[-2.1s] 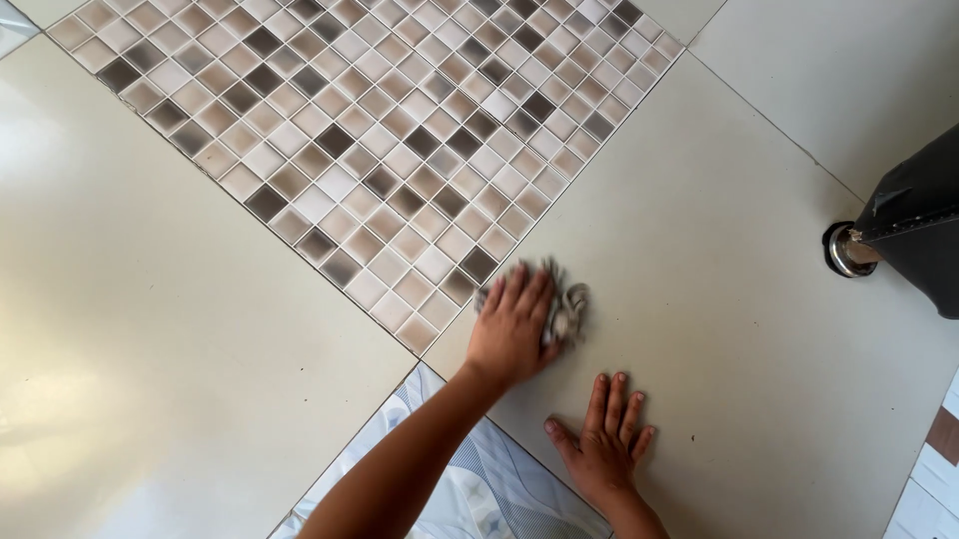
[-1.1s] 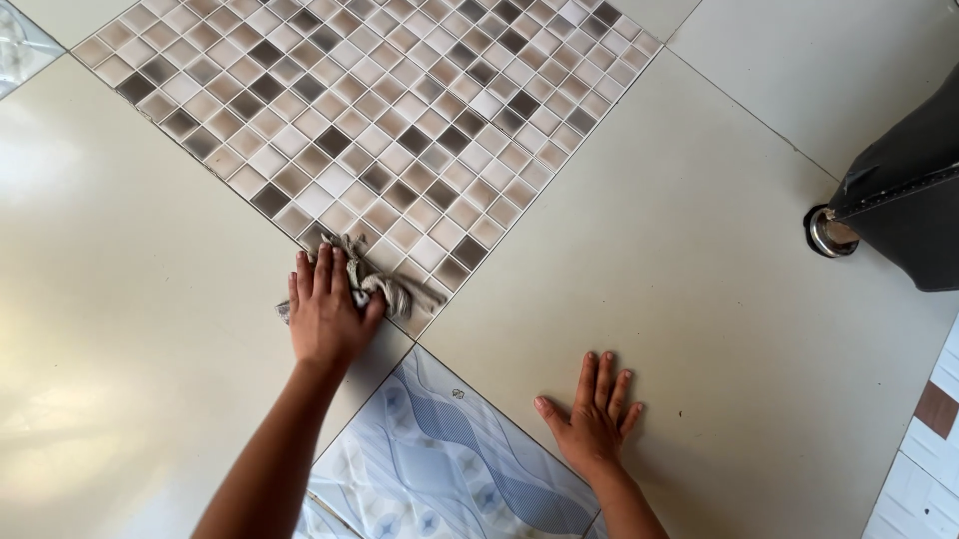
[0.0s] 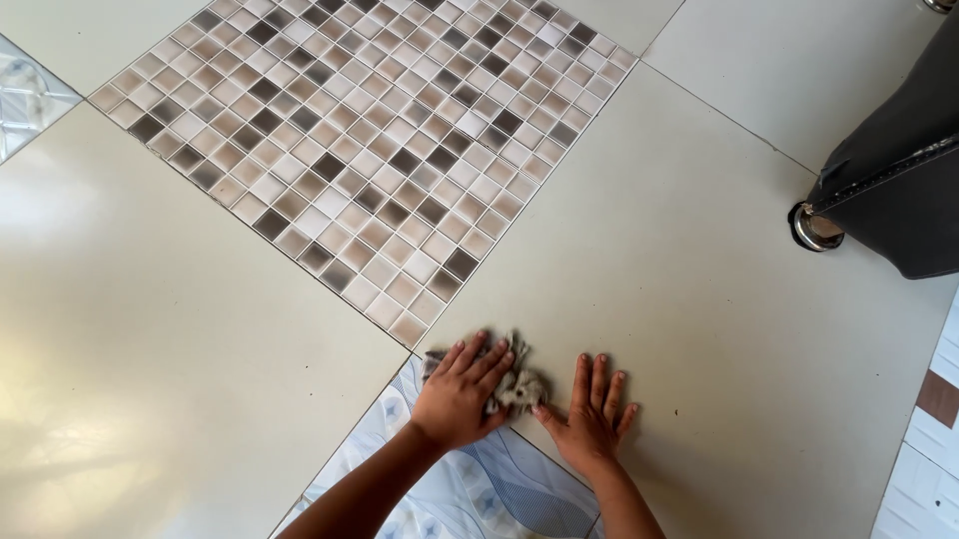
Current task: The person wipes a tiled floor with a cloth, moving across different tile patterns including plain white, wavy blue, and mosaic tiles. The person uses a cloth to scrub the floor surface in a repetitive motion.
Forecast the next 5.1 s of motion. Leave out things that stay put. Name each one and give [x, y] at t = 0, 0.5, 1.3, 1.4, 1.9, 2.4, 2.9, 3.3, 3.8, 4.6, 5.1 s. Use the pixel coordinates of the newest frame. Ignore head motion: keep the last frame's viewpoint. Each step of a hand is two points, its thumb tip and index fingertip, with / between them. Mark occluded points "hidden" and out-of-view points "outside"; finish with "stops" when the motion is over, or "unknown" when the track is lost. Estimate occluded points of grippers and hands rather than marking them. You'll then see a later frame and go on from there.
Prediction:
gray cleaning cloth: [498, 377] [516, 328] [567, 401] [565, 398] [661, 304] [633, 307] [640, 311] [596, 347] [597, 326] [643, 268] [536, 284]
left hand: [505, 410]/[509, 356] [537, 346]/[514, 292] [482, 422]/[514, 341] [475, 436]/[513, 340] [497, 464]/[515, 336] [499, 463]/[517, 332] [499, 464]/[518, 332] [498, 462]/[518, 331] [497, 459]/[516, 331] [500, 457]/[515, 328] [499, 455]/[491, 317]
right hand: [534, 408]/[587, 357] [530, 412]/[601, 357] [534, 464]/[528, 403] [535, 465]/[523, 404] [619, 316]/[633, 279] [597, 330]/[607, 290] [603, 339]/[610, 298] [572, 389]/[567, 340] [566, 370]/[565, 324] [611, 289]/[621, 252] [505, 323]/[503, 277]

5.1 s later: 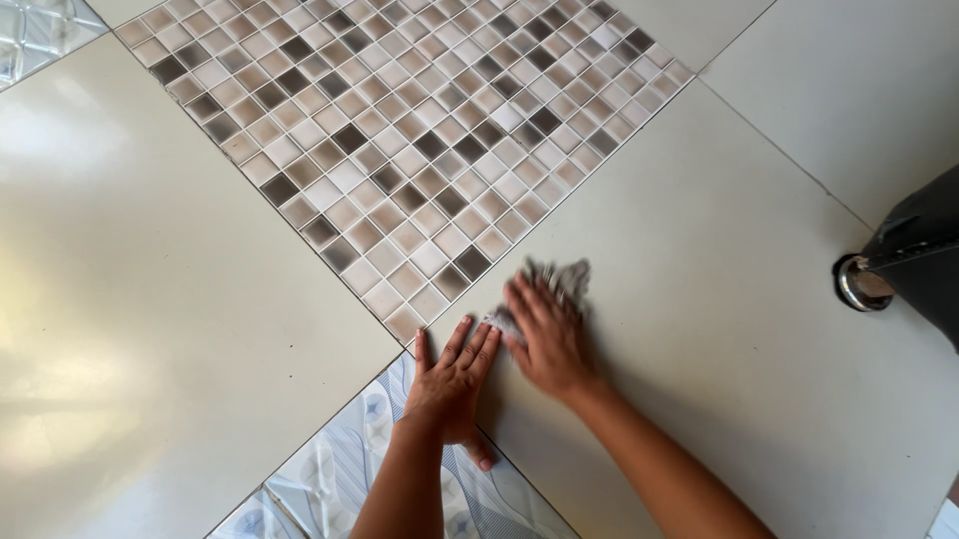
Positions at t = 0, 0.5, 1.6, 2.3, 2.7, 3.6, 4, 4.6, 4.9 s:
gray cleaning cloth: [545, 298] [676, 347] [516, 401] [504, 403] [664, 419] [653, 492] outside outside outside
left hand: [479, 476]/[493, 326] [478, 479]/[495, 329] [492, 467]/[407, 378] [497, 486]/[412, 378] [500, 482]/[412, 375] outside/[601, 439] outside/[605, 436] outside/[611, 417] outside/[610, 417]
right hand: [506, 334]/[511, 285] [621, 343]/[654, 314] [488, 462]/[478, 408] [480, 456]/[469, 407] [601, 423]/[628, 386] [603, 516]/[630, 470] outside outside [728, 515]/[772, 496]

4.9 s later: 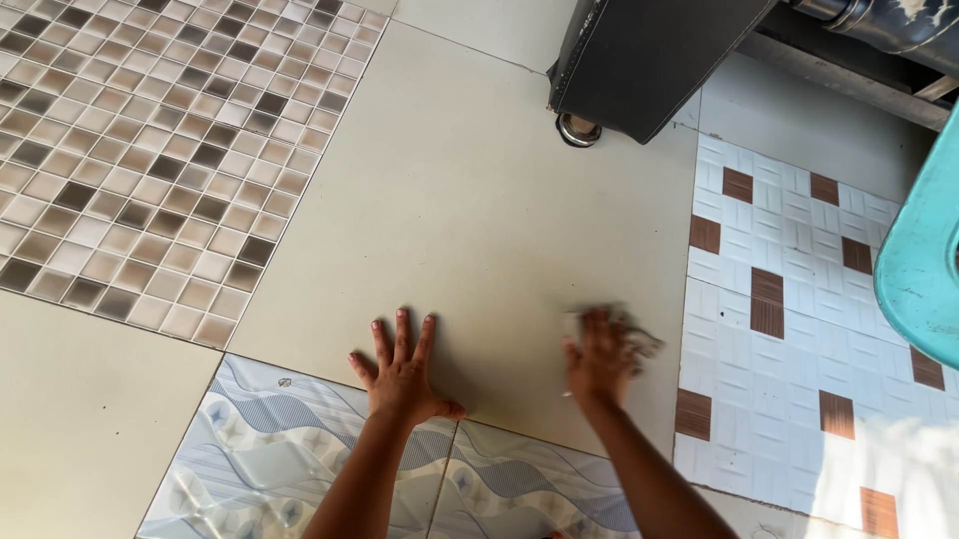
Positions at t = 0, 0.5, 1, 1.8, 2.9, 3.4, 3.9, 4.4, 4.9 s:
gray cleaning cloth: [611, 335] [681, 342] [594, 322] [593, 246] [515, 241] [442, 247] [436, 228] [417, 184] [400, 139]
left hand: [464, 427]/[429, 316] [467, 385]/[409, 299] [467, 393]/[405, 295] stops
right hand: [566, 344]/[588, 313] [641, 339]/[666, 314] [560, 350]/[567, 310] [560, 245]/[587, 219] [498, 271]/[499, 233] [421, 282]/[418, 240] [427, 259]/[404, 244] [389, 228]/[379, 196] [368, 162]/[359, 135]

